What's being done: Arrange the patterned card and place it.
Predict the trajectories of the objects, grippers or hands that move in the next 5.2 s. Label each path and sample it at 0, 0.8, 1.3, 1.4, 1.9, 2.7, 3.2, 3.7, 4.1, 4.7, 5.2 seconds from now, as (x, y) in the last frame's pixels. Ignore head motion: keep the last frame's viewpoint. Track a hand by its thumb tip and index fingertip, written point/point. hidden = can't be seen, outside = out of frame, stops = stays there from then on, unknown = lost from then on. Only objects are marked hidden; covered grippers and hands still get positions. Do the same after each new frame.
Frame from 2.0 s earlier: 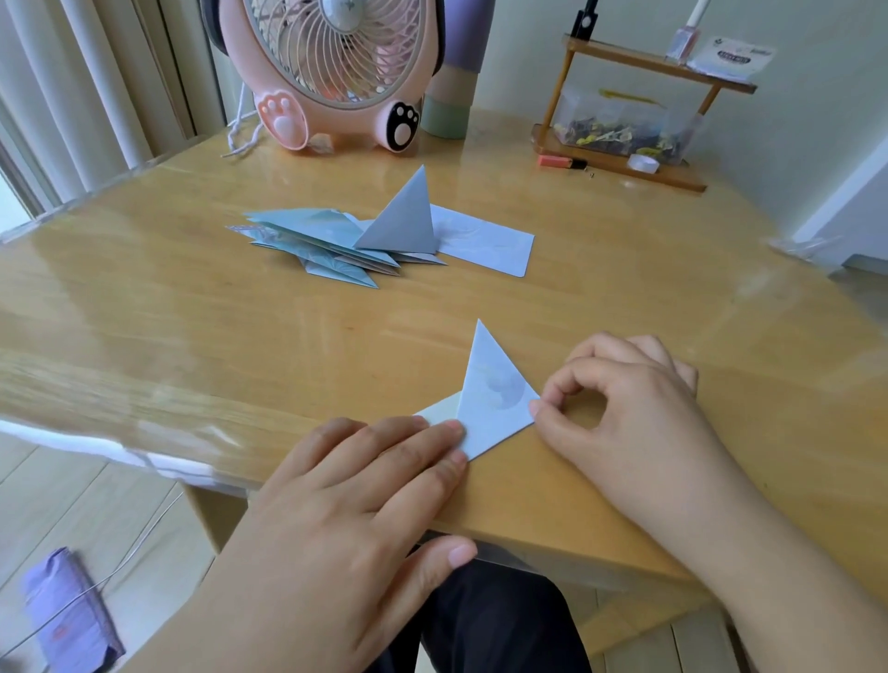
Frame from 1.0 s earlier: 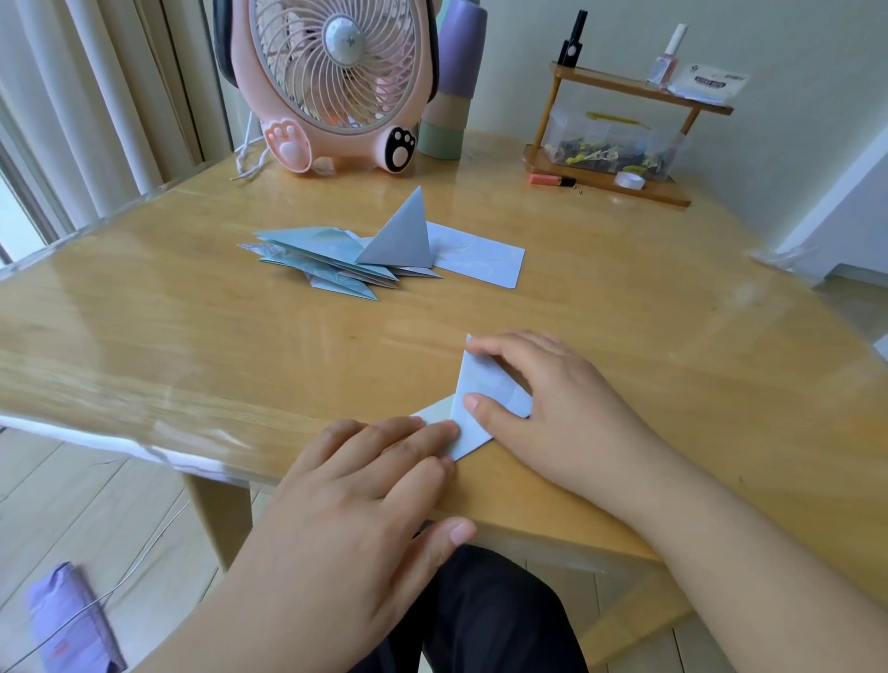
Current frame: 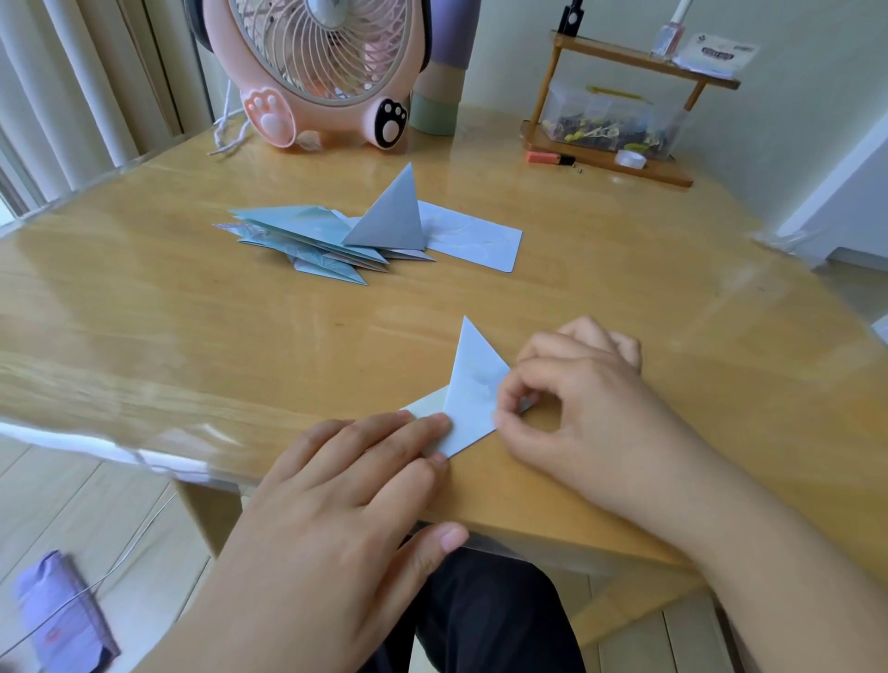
light blue folded card: (472, 389) (475, 388) (476, 417) (476, 421) (498, 396) (504, 364) (486, 204) (482, 215) (491, 230) (495, 233) (503, 233)
left hand: (461, 507)/(431, 469) (462, 505)/(434, 472) (392, 480)/(384, 504) (356, 468)/(352, 487) (455, 438)/(501, 363) (500, 426)/(488, 451) (522, 223)/(430, 167) (516, 232)/(519, 223) (527, 263)/(521, 225) (535, 257)/(542, 234) (530, 257)/(545, 243)
right hand: (490, 413)/(504, 428) (542, 371)/(546, 377) (514, 379)/(424, 355) (519, 391)/(449, 384) (514, 359)/(503, 393) (524, 426)/(525, 443) (548, 252)/(532, 261) (529, 265)/(555, 236) (555, 236)/(549, 210) (565, 212)/(548, 243) (582, 225)/(587, 253)

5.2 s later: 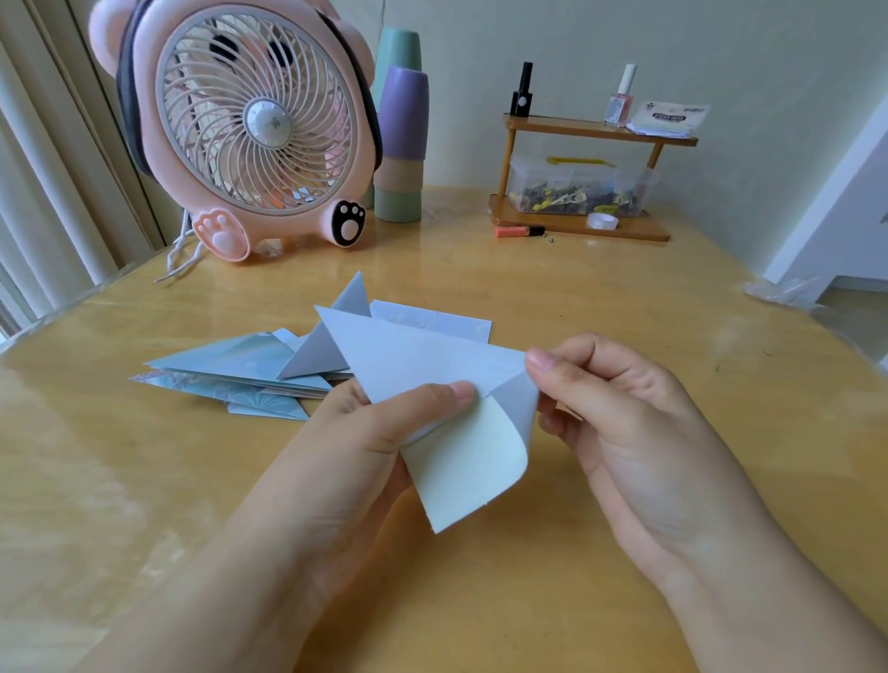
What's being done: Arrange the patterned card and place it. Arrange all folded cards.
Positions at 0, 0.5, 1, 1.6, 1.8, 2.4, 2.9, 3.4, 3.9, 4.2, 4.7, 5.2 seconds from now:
left hand: (473, 405)/(494, 376) (469, 397)/(480, 355) (466, 391)/(488, 358) (478, 403)/(493, 352) (480, 407)/(499, 351) (480, 405)/(495, 351) (477, 404)/(493, 362) (470, 399)/(480, 356) (466, 394)/(486, 356) (472, 404)/(483, 359) (472, 405)/(490, 357) (472, 405)/(485, 370)
right hand: (530, 360)/(540, 398) (493, 360)/(494, 403) (501, 371)/(511, 427) (513, 363)/(503, 397) (514, 367)/(515, 402) (510, 374)/(507, 409) (504, 377)/(514, 419) (511, 384)/(496, 426) (496, 402)/(513, 447) (497, 395)/(500, 435) (518, 380)/(514, 412) (511, 381)/(508, 415)

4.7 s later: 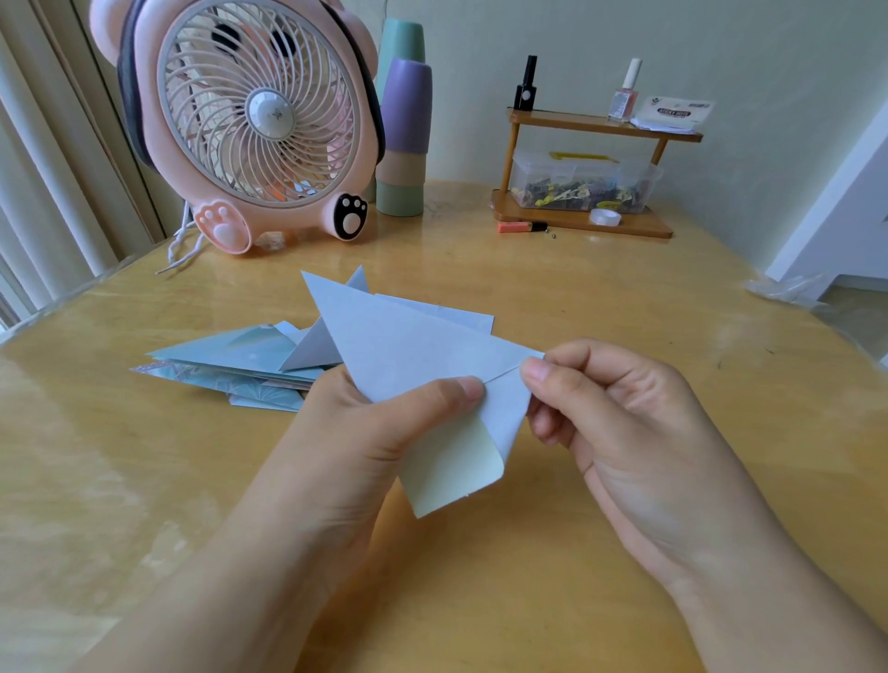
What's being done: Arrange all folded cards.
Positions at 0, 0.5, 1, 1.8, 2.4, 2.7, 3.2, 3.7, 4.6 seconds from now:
light blue folded card: (430, 368) (430, 370) (432, 368) (431, 366) (428, 369) (432, 394) (428, 530) (416, 530) (408, 548)
left hand: (476, 398)/(494, 350) (476, 398)/(489, 363) (477, 399)/(490, 362) (470, 389)/(492, 356) (471, 396)/(499, 360) (481, 437)/(491, 411) (445, 562)/(411, 547) (426, 532)/(365, 457) (376, 651)/(393, 649)
right hand: (522, 373)/(519, 404) (515, 374)/(512, 408) (520, 371)/(527, 420) (501, 391)/(512, 437) (509, 376)/(524, 419) (497, 408)/(515, 443) (459, 576)/(509, 599) (451, 602)/(469, 647) (447, 610)/(466, 653)

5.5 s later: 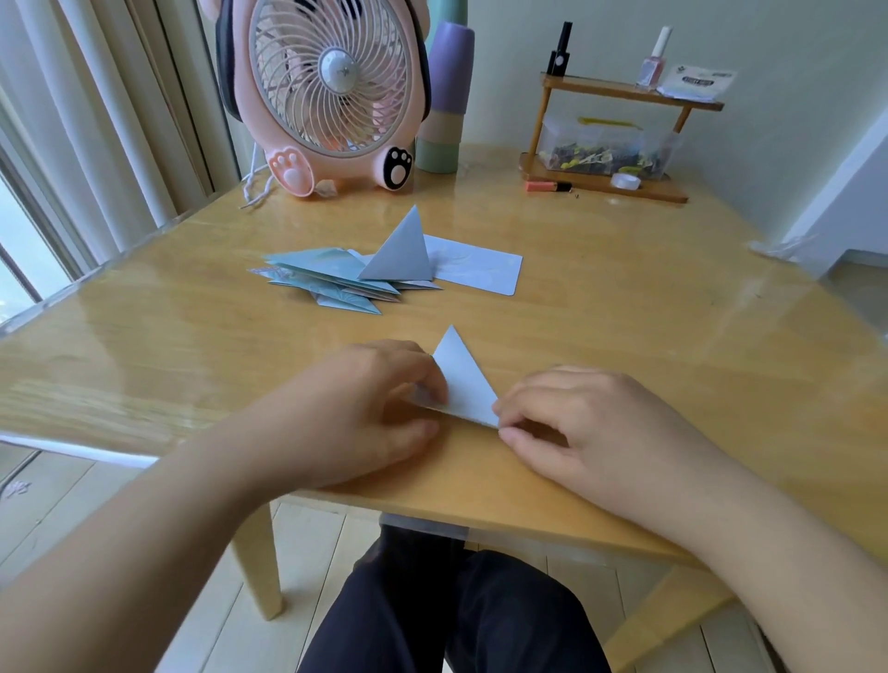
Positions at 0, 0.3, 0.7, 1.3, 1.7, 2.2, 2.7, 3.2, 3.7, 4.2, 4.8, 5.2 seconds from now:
light blue folded card: (462, 382) (462, 381) (462, 379) (464, 383) (456, 377) (452, 370) (467, 384) (467, 390) (461, 360) (391, 268) (346, 244) (368, 233)
floral patterned card: (473, 265) (473, 265) (473, 265) (473, 265) (473, 265) (473, 265) (473, 265) (473, 265) (473, 265) (473, 265) (482, 245) (551, 234)
left hand: (442, 427)/(450, 405) (453, 374)/(413, 380) (455, 375)/(437, 380) (429, 370)/(436, 372) (428, 367)/(417, 325) (423, 377)/(440, 314) (453, 384)/(465, 394) (415, 387)/(425, 405) (423, 364)/(425, 354) (333, 261)/(343, 237) (414, 297)/(415, 285) (484, 256)/(500, 130)
right hand: (501, 430)/(507, 445) (493, 405)/(518, 433) (472, 396)/(483, 406) (498, 408)/(520, 431) (490, 387)/(503, 400) (468, 401)/(472, 358) (521, 407)/(477, 403) (542, 400)/(535, 410) (497, 374)/(509, 386) (481, 266)/(497, 228) (499, 258)/(516, 204) (579, 272)/(621, 173)

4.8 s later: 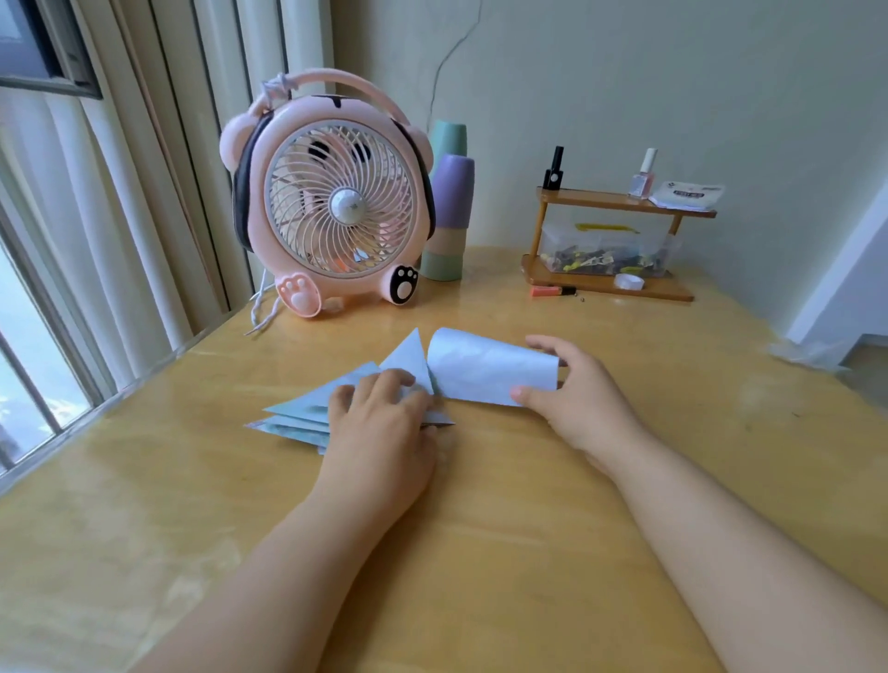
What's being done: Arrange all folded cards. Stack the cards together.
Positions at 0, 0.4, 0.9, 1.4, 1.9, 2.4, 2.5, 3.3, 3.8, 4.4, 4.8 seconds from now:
light blue folded card: (350, 386) (372, 386) stops
floral patterned card: (493, 370) (576, 381) (572, 417) (555, 401) (541, 387) (538, 503) (541, 506) (560, 491) stops
left hand: (422, 439)/(423, 421) (498, 409)/(511, 294) (493, 429)/(498, 421) (559, 464)/(568, 410) (558, 427)/(496, 382) (560, 448)/(542, 382) (577, 468)/(555, 430) (569, 458)/(561, 439) (563, 452)/(564, 434) (580, 459)/(561, 417) (565, 461)/(565, 414)
right hand: (511, 389)/(525, 330) (604, 424)/(638, 317) (652, 433)/(635, 390) (606, 500)/(602, 429) (625, 405)/(625, 411) (577, 473)/(595, 400) (574, 468)/(596, 394) (610, 429)/(613, 437) (628, 415)/(616, 433) (616, 418)/(615, 434) (608, 443)/(607, 465)

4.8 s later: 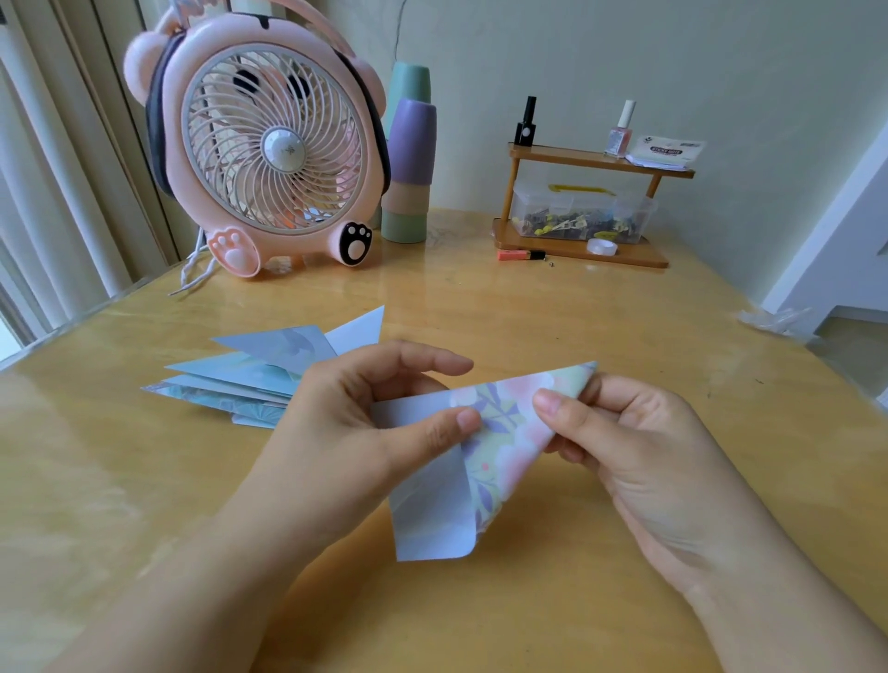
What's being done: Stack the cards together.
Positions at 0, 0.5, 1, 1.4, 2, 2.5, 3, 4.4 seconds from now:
floral patterned card: (472, 455) (471, 453) (468, 454) (466, 455) (464, 455) (451, 460) (432, 530) (445, 517)
left hand: (482, 425)/(486, 371) (484, 423)/(489, 390) (489, 429)/(484, 389) (475, 424)/(480, 382) (492, 415)/(481, 393) (483, 431)/(470, 401) (465, 492)/(468, 477) (434, 523)/(469, 517)
right hand: (538, 405)/(536, 430) (550, 384)/(564, 405) (570, 362)/(576, 404) (541, 405)/(535, 424) (545, 400)/(541, 428) (553, 386)/(566, 428) (495, 467)/(507, 497) (472, 486)/(500, 500)

